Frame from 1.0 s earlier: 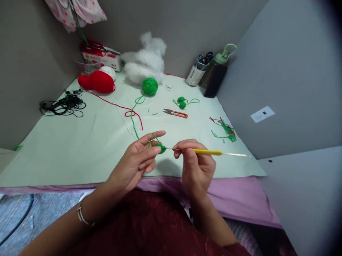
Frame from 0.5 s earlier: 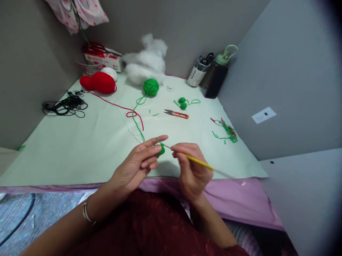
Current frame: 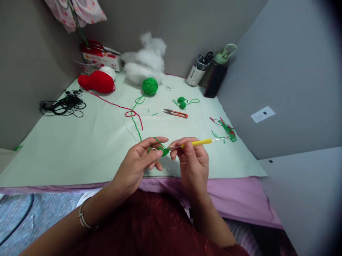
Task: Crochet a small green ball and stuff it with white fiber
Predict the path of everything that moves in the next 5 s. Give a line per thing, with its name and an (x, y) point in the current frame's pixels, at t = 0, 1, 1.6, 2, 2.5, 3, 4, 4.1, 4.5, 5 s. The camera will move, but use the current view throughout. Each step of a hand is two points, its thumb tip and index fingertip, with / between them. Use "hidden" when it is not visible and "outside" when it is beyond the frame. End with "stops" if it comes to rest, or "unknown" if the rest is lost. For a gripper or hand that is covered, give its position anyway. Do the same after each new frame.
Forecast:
yellow-handled crochet hook: (197, 143) (189, 168) (198, 146) (199, 168) (200, 154) (200, 152) (196, 144) (196, 144) (206, 155) (203, 153)
small green crochet piece in progress: (164, 151) (161, 150) (164, 151) (157, 152) (164, 151) (162, 150) (166, 152) (166, 153) (162, 154) (166, 154)
right hand: (187, 142)/(178, 145) (169, 155)/(163, 149) (184, 145)/(176, 146) (174, 158)/(166, 153) (179, 148)/(170, 148) (179, 147)/(172, 146) (186, 143)/(178, 146) (188, 141)/(179, 146) (183, 152)/(174, 152) (183, 149)/(174, 150)

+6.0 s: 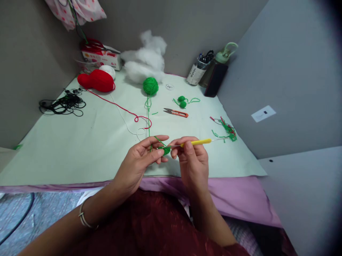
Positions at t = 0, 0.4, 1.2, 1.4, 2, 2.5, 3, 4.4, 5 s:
yellow-handled crochet hook: (197, 143) (205, 148) (186, 180) (201, 151) (196, 150) (201, 145) (205, 160) (199, 146) (197, 149)
small green crochet piece in progress: (165, 150) (161, 151) (162, 152) (163, 151) (162, 150) (161, 151) (158, 147) (158, 145) (164, 150)
left hand: (168, 149)/(169, 137) (165, 150)/(166, 137) (166, 149)/(169, 135) (165, 148)/(165, 132) (165, 148)/(166, 134) (164, 150)/(166, 137) (164, 147)/(167, 136) (164, 144)/(162, 128) (166, 149)/(167, 133)
right hand: (186, 141)/(178, 144) (183, 147)/(175, 148) (171, 158)/(163, 153) (182, 147)/(173, 148) (178, 146)/(172, 145) (186, 145)/(176, 147) (179, 152)/(171, 148) (178, 145)/(170, 143) (176, 145)/(169, 144)

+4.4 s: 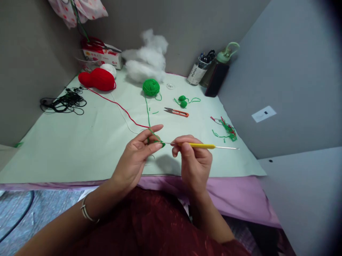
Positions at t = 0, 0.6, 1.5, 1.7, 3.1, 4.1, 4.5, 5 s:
yellow-handled crochet hook: (201, 146) (198, 149) (181, 182) (209, 152) (204, 151) (203, 156) (197, 142) (200, 169)
small green crochet piece in progress: (160, 144) (165, 149) (164, 149) (161, 147) (159, 148) (158, 145) (164, 148) (158, 148)
left hand: (165, 143)/(163, 128) (168, 148)/(168, 133) (166, 149)/(168, 135) (165, 147)/(167, 133) (165, 147)/(165, 135) (164, 143)/(166, 134) (165, 147)/(168, 135) (162, 147)/(163, 133)
right hand: (180, 145)/(171, 143) (178, 144)/(171, 143) (170, 158)/(164, 153) (185, 148)/(175, 147) (183, 149)/(173, 147) (177, 149)/(170, 145) (184, 141)/(175, 143) (177, 157)/(170, 152)

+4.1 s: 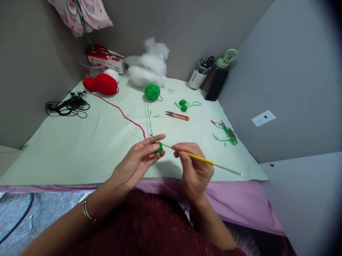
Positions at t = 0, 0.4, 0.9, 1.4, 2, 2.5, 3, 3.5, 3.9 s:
yellow-handled crochet hook: (202, 159) (197, 146) (199, 171) (177, 184) (177, 179) (198, 149) (203, 153) (201, 151) (203, 162)
small green crochet piece in progress: (159, 148) (164, 151) (158, 151) (162, 151) (161, 150) (164, 152) (161, 151) (163, 151) (158, 150)
right hand: (177, 152)/(170, 148) (184, 144)/(176, 146) (177, 159)/(170, 155) (169, 161)/(161, 155) (168, 158)/(162, 151) (180, 146)/(173, 146) (181, 151)/(172, 150) (181, 148)/(173, 148) (178, 152)/(171, 148)

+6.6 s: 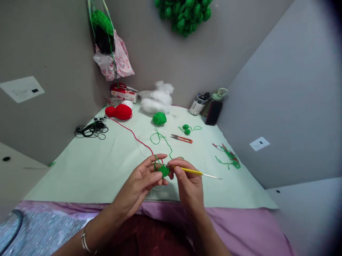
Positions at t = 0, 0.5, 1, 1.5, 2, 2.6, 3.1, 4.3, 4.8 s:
yellow-handled crochet hook: (191, 171) (194, 176) (195, 174) (195, 172) (200, 170) (200, 188) (205, 180) (198, 170) (204, 180)
small green crochet piece in progress: (164, 171) (165, 174) (168, 177) (169, 178) (165, 177) (162, 176) (162, 172) (164, 175) (161, 171)
left hand: (165, 171)/(167, 157) (168, 171)/(168, 159) (170, 177)/(173, 163) (171, 179)/(169, 159) (169, 176)/(167, 159) (167, 176)/(164, 159) (166, 170)/(168, 159) (166, 173)/(167, 162) (166, 170)/(167, 157)
right hand: (173, 167)/(168, 166) (175, 173)/(170, 170) (178, 171)/(172, 170) (179, 171)/(173, 169) (185, 168)/(177, 172) (180, 181)/(173, 180) (182, 174)/(174, 173) (184, 169)/(176, 172) (182, 174)/(174, 173)

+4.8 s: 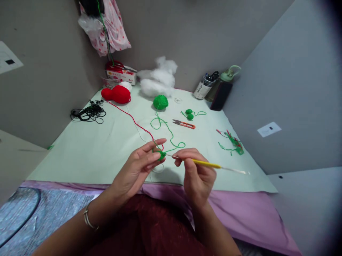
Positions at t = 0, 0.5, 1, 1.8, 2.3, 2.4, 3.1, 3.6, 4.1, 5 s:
yellow-handled crochet hook: (207, 164) (196, 173) (197, 152) (196, 158) (201, 154) (202, 164) (195, 167) (196, 160) (204, 159) (180, 186)
small green crochet piece in progress: (160, 155) (165, 157) (166, 158) (165, 160) (162, 159) (161, 157) (164, 156) stops
left hand: (165, 154)/(167, 141) (166, 154)/(169, 144) (166, 156)/(168, 145) (170, 161)/(170, 145) (166, 157)/(168, 146) (166, 158)/(167, 145) (169, 156)/(168, 142) (169, 157)/(170, 144) (166, 157)/(167, 145) (170, 156)/(170, 141)
right hand: (182, 158)/(173, 157) (175, 161)/(168, 156) (185, 150)/(176, 153) (179, 153)/(172, 155) (186, 154)/(176, 155) (179, 160)/(170, 158) (171, 160)/(166, 155) (180, 154)/(173, 154) (183, 157)/(174, 155) (171, 162)/(165, 158)

